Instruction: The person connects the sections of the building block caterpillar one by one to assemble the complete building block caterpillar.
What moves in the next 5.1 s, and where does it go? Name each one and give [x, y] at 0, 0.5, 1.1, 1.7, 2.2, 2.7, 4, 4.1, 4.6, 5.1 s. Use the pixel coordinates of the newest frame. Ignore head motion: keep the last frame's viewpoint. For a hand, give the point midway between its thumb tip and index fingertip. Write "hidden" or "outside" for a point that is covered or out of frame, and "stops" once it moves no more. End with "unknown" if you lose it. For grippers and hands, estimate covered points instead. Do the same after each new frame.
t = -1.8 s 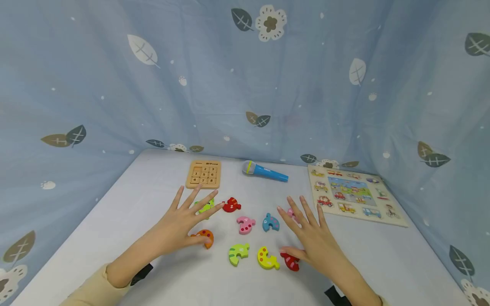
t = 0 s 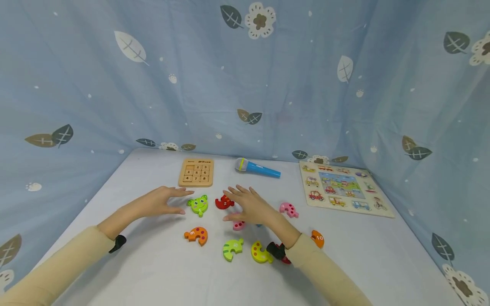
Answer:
red number 2 caterpillar block: [224, 202] [224, 202] [223, 201] [223, 200] [224, 201] [224, 205] [213, 211] stops
left hand: [185, 205] [193, 205] [196, 205] stops
right hand: [221, 206] [223, 200] [222, 202] [220, 205] [221, 205] [220, 208] [208, 215] stops

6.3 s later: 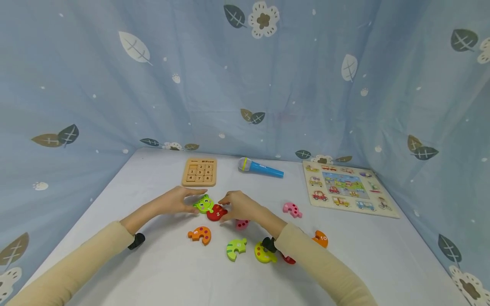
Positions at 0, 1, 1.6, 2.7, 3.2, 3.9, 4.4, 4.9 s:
green caterpillar head block: [204, 204] [206, 203] [203, 203] [194, 204] stops
red number 2 caterpillar block: [217, 212] [216, 209] [215, 208] [206, 211] stops
orange red-dotted caterpillar block: [201, 235] [201, 235] [201, 234] [213, 232] [224, 218] [222, 205] stops
left hand: [200, 203] [205, 204] [204, 204] [191, 205] stops
right hand: [216, 215] [202, 237] [196, 240] [208, 240] [220, 224] [219, 210] [217, 210] [214, 210]

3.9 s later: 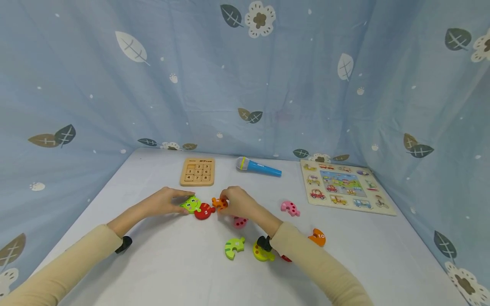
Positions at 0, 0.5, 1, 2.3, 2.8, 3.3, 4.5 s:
orange red-dotted caterpillar block: [220, 204] [219, 203] [216, 203] [216, 209] [216, 210] stops
right hand: [217, 209] [215, 209] [212, 210] [214, 210] [228, 214] [236, 219] [234, 220]

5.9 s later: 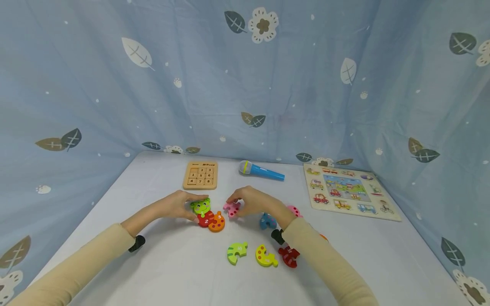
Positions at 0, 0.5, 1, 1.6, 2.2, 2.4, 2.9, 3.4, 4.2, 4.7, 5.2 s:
pink dotted caterpillar block: [232, 209] [227, 212] [225, 214] stops
green striped caterpillar block: [236, 252] [236, 252] [236, 252] [236, 252] [236, 252] [236, 252] [236, 252] [236, 252] [235, 252] [237, 249] [241, 240]
right hand: [227, 213] [223, 215] [221, 217] [219, 219] [218, 221] [218, 220] [224, 216] [233, 233] [233, 254] [235, 254] [240, 244]

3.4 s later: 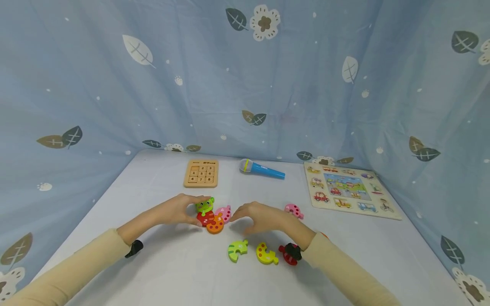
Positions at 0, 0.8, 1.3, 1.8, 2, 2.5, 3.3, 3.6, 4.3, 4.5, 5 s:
green striped caterpillar block: [237, 249] [236, 250] [237, 247] [242, 238] [242, 232] [242, 217] [234, 201] [232, 202] [231, 205] stops
right hand: [234, 231] [234, 252] [236, 252] [241, 242] [241, 236] [241, 221] [234, 205] [231, 206] [230, 210] stops

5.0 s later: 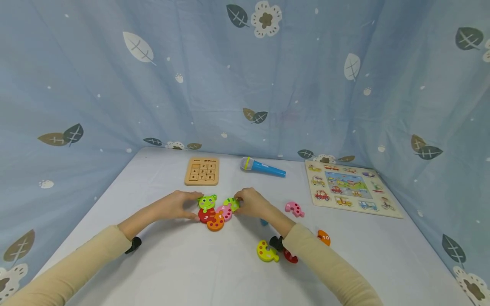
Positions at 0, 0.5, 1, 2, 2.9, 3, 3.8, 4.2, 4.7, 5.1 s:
blue caterpillar block: [265, 221] [265, 221] [265, 221] [269, 217] [265, 215] [264, 215] [255, 212] stops
right hand: [232, 208] [239, 205] [247, 204] [270, 216] [265, 219] [263, 218] [254, 215] [254, 216] [251, 218] [249, 219]

